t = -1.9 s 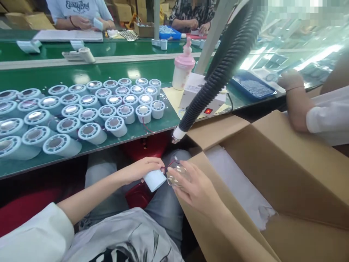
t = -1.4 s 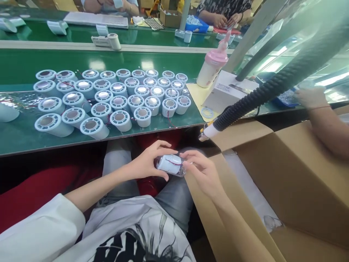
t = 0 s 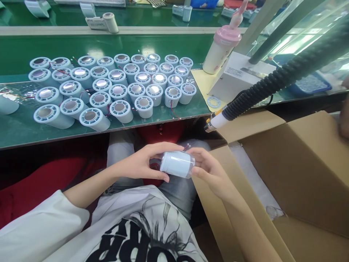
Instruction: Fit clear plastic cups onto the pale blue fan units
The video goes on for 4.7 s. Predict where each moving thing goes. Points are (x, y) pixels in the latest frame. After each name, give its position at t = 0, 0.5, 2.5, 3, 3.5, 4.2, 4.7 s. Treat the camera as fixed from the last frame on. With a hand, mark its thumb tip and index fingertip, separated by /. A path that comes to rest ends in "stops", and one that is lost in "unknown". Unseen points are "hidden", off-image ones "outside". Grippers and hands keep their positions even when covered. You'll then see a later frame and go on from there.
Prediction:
pale blue fan unit: (176, 164) (175, 165) (123, 28) (117, 17) stops
clear plastic cup: (181, 164) (181, 166) (124, 32) (119, 22) stops
pale blue fan unit: (144, 106) (144, 106) (144, 106) (140, 106) (154, 142) (161, 168) (171, 160)
left hand: (169, 182)/(184, 149) (167, 183)/(184, 151) (132, 34)/(127, 30) (156, 109)/(134, 108) (146, 135)/(158, 136) (175, 162)/(173, 163) (172, 176)/(178, 149)
right hand: (189, 167)/(186, 154) (191, 154)/(185, 161) unknown

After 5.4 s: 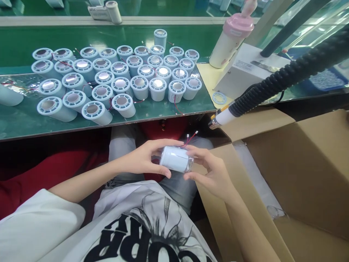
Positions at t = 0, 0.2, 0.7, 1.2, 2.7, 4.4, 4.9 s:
pale blue fan unit: (174, 159) (174, 160) (174, 161) (174, 161) (176, 162) (158, 7) (158, 7)
clear plastic cup: (181, 160) (180, 162) (179, 162) (179, 162) (179, 162) (159, 12) (159, 12)
pale blue fan unit: (124, 105) (124, 105) (124, 105) (124, 105) (124, 105) (117, 104) (136, 124)
left hand: (172, 176)/(184, 144) (169, 180)/(184, 146) (165, 180)/(181, 146) (164, 180)/(181, 146) (166, 174)/(181, 142) (136, 111)/(115, 109) (133, 122)/(141, 117)
right hand: (183, 176)/(186, 155) (182, 176)/(186, 154) (187, 169)/(186, 153) (189, 154)/(184, 155) (185, 175)/(183, 152) unknown

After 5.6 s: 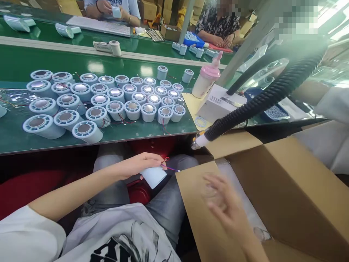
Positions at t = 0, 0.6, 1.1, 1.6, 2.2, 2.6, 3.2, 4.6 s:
pale blue fan unit: (154, 175) (154, 172) (158, 172) (164, 175) (163, 181) (163, 182) (163, 184) (163, 185)
clear plastic cup: (215, 195) (170, 177) (168, 178) (168, 176) (168, 182) (168, 183) (169, 185) (166, 186)
left hand: (163, 163)/(165, 170) (159, 172)/(163, 174) (162, 183)/(166, 165) (162, 185)/(170, 164) (158, 198)/(172, 165) (156, 199)/(171, 167) (155, 199)/(171, 169) (154, 199)/(168, 166)
right hand: (210, 196)/(208, 178) (166, 183)/(163, 169) (168, 179)/(169, 183) (173, 190)/(172, 176) (170, 198)/(173, 175) (173, 194)/(173, 173) (177, 176)/(173, 179) (170, 197)/(169, 174)

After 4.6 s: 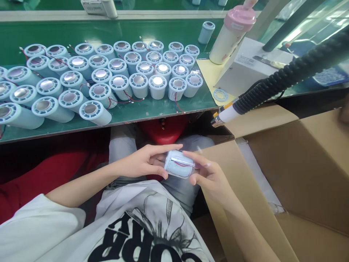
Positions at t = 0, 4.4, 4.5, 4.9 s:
thin translucent white packing sheet: (259, 175) (253, 171) (244, 172) (253, 168)
left hand: (170, 178)/(183, 145) (274, 169)/(266, 164) (265, 167)/(260, 162) (273, 162)/(277, 159)

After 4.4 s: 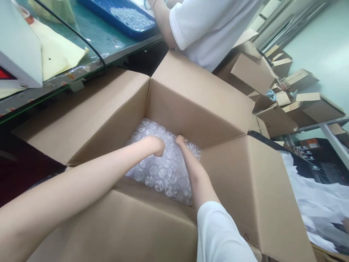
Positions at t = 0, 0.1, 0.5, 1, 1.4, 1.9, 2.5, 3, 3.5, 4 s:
thin translucent white packing sheet: (169, 154) (169, 155) (168, 150) (165, 145) (163, 149) (170, 143) (170, 126) (168, 127) (170, 150) (168, 145)
left hand: (171, 149)/(166, 147) (166, 152)/(162, 149) (167, 144)/(169, 136) (166, 128)/(164, 133) (167, 129)/(163, 133) (165, 127)/(162, 130) unknown

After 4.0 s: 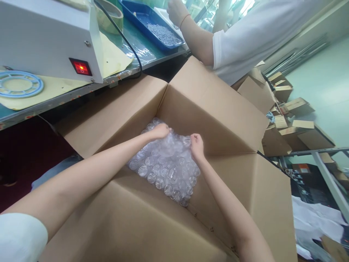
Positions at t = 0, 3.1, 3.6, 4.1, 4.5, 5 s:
thin translucent white packing sheet: (177, 144) (182, 129) (179, 136) (181, 145) (174, 139) (179, 150)
left hand: (174, 128)/(172, 131) (184, 134)/(185, 132) (174, 133)/(177, 133) (182, 153)/(177, 147) (170, 136)/(173, 136) (174, 153)/(174, 148)
right hand: (191, 133)/(189, 136) (194, 121)/(181, 128) (177, 160)/(178, 158) (183, 141)/(181, 142) (168, 158)/(169, 154) (175, 146)/(175, 145)

